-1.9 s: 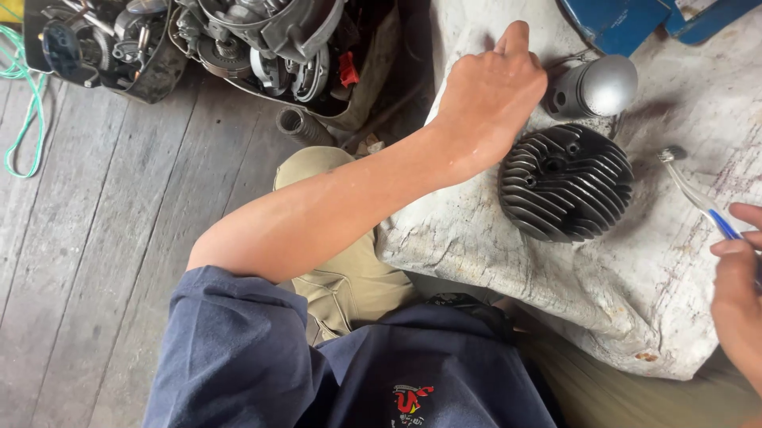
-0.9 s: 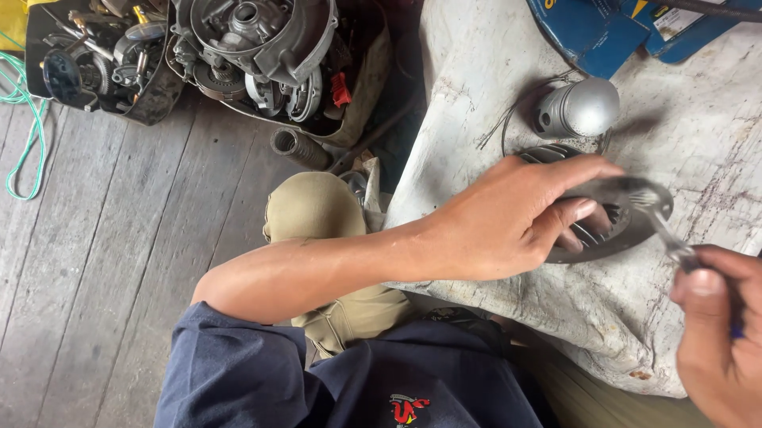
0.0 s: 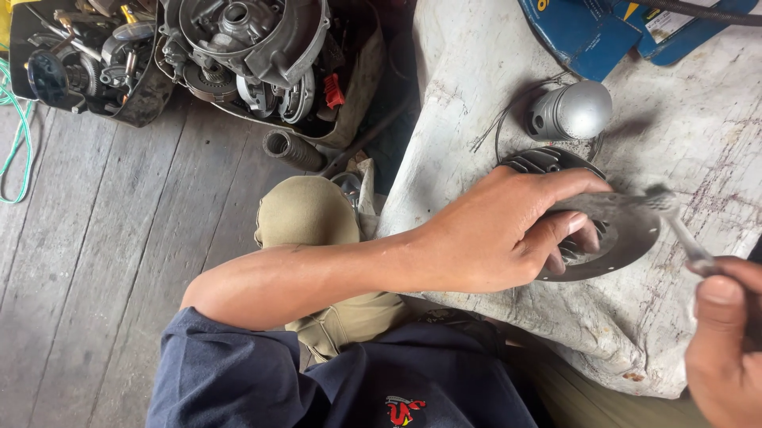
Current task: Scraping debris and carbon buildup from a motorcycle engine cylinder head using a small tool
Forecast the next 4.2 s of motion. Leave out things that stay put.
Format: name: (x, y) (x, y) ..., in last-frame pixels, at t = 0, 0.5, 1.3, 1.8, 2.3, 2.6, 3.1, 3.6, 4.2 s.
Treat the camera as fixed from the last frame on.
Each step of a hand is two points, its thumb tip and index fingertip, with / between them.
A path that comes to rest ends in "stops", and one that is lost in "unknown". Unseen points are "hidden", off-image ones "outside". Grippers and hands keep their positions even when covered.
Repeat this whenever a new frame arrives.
flat metal ring gasket: (592, 235) (585, 237) (605, 249) (587, 271) (584, 283) (566, 279) (564, 298) (553, 283) (622, 297)
blue-handled toothbrush: (695, 253) (723, 251) (695, 264) (664, 308) (736, 340) (665, 354) (679, 363) (677, 341) hidden
left hand: (577, 222)/(611, 199) (573, 224)/(607, 200) (588, 230)/(617, 222) (567, 263)/(604, 243) (552, 288)/(593, 259) (538, 284)/(575, 252) (523, 312)/(570, 273) (517, 296)/(562, 259) (637, 251)/(649, 273)
right hand: (699, 283)/(685, 264) (725, 286)/(696, 272) (714, 284)/(701, 270) (681, 318)/(668, 306) (743, 326)/(734, 316) (709, 364)/(685, 347) (700, 361)/(688, 346) (684, 347)/(685, 331) unknown

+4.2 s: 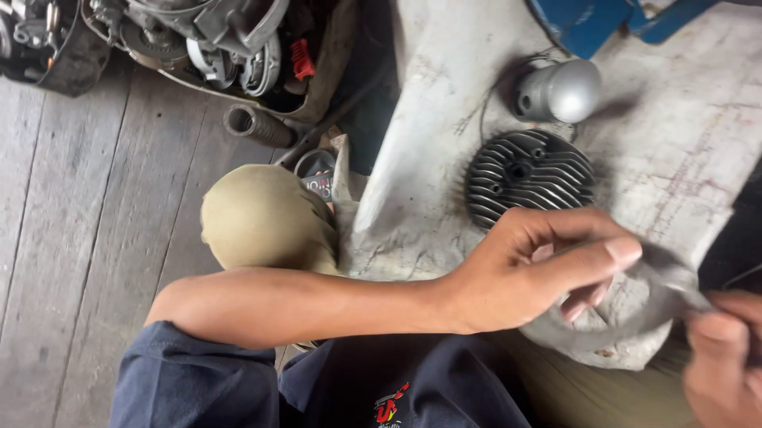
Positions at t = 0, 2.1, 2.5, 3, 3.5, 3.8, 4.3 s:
flat metal ring gasket: (607, 300) (573, 219) (583, 232) (560, 232) (564, 240) stops
blue-handled toothbrush: hidden (678, 233) (662, 245) (582, 268) (597, 262) (577, 267) (624, 248)
left hand: (624, 253)/(633, 273) (591, 192)/(632, 169) (605, 226)/(649, 213) (582, 160)/(632, 198) (586, 178)/(635, 205) (586, 178)/(633, 211) (586, 173)/(636, 212)

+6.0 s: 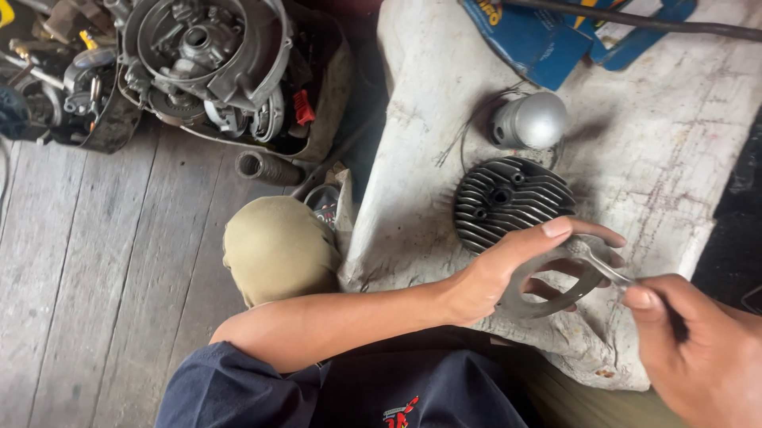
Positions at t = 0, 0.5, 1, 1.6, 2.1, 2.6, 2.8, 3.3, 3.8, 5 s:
flat metal ring gasket: (556, 276) (566, 271) (590, 281) (689, 191) (583, 149) (588, 156) (606, 188) (611, 197) (555, 142) (564, 141)
blue-handled toothbrush: (621, 281) (551, 307) (576, 288) (657, 221) (589, 235) (643, 190) (668, 189) (566, 231) (556, 240) (594, 239)
left hand: (570, 218)/(619, 244) (562, 215)/(625, 239) (577, 206)/(651, 239) (718, 49)/outside (542, 44)/(655, 62) (549, 73)/(643, 79) (590, 106)/(669, 121) (606, 137)/(669, 154) (493, 55)/(585, 65) (504, 60)/(602, 67)
right hand: (618, 301)/(613, 304) (569, 322)/(569, 318) (589, 302)/(602, 310) (693, 236)/(713, 270) (604, 244)/(627, 276) (669, 210)/(681, 251) (681, 206)/(678, 239) (583, 245)/(595, 263) (579, 254)/(590, 269) (613, 252)/(611, 268)

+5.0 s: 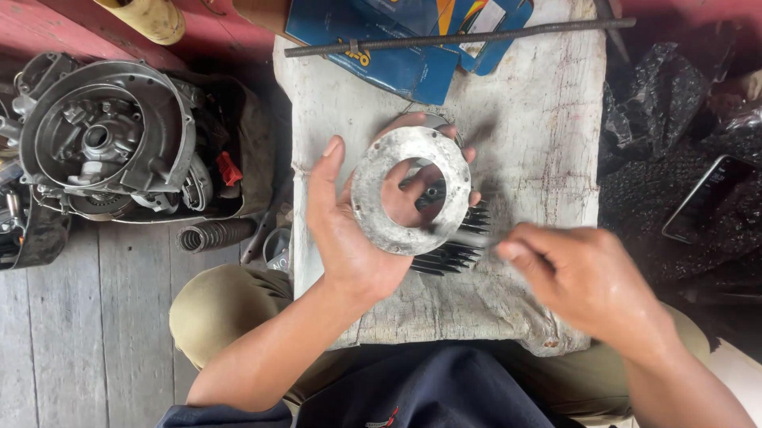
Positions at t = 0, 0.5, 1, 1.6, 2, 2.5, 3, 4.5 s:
flat metal ring gasket: (411, 190) (417, 192) (404, 201) (414, 210) (418, 215) (421, 229) (442, 238) (454, 256)
blue-handled toothbrush: (488, 243) (499, 224) (512, 228) (502, 219) (492, 243) (489, 261) (462, 273) (476, 262)
left hand: (338, 140)/(421, 122) (343, 143)/(422, 124) (314, 147)/(411, 121) (354, 150)/(434, 138) (359, 155)/(440, 143) (361, 164)/(445, 155) (407, 181)/(476, 176) (426, 197)/(493, 200)
right hand: (503, 252)/(510, 263) (515, 243)/(535, 259) (531, 241)/(548, 264) (517, 236)/(526, 251) (509, 249)/(508, 264) (502, 277)/(509, 284) (480, 281)/(492, 283) (495, 272)/(499, 276)

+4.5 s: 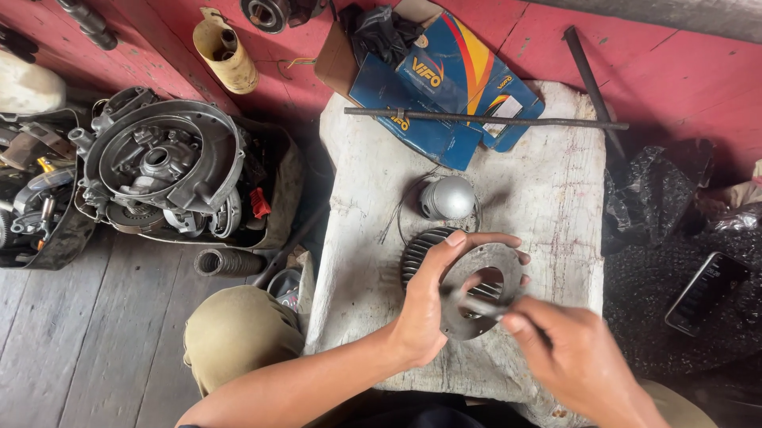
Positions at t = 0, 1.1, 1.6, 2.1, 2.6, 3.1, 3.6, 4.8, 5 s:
blue-handled toothbrush: (493, 310) (499, 303) (525, 277) (492, 305) (481, 315) (506, 292) (513, 288) (475, 316) (503, 294)
right hand: (512, 321)/(514, 328) (513, 314)/(514, 325) (534, 295)/(533, 313) (513, 310)/(510, 325) (506, 321)/(509, 331) (520, 307)/(520, 318) (525, 303)/(527, 318) (497, 322)/(511, 335) (515, 307)/(522, 321)

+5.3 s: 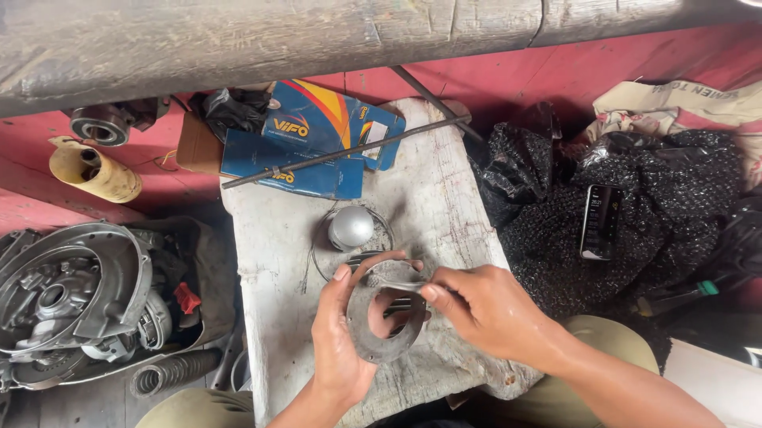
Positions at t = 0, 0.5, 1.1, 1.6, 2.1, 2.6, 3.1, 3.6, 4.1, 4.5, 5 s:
blue-handled toothbrush: (413, 287) (403, 311) (394, 330) (423, 278) (402, 325) (419, 290) (412, 319) (425, 290) (424, 301) stops
left hand: (345, 266)/(405, 258) (345, 264)/(403, 258) (345, 266)/(401, 258) (347, 264)/(404, 256) (347, 260)/(401, 254) (349, 259)/(402, 253) (348, 257)/(398, 253) (352, 261)/(401, 254) (355, 261)/(409, 258) (353, 261)/(406, 256) (361, 265)/(412, 261)
right hand: (422, 298)/(436, 308) (417, 313)/(437, 320) (410, 328)/(433, 336) (427, 291)/(434, 306) (416, 319)/(429, 329) (428, 303)/(442, 317) (425, 316)/(435, 330) (435, 302)/(452, 321) (433, 307)/(458, 325) (437, 302)/(450, 320) (432, 308)/(449, 326)

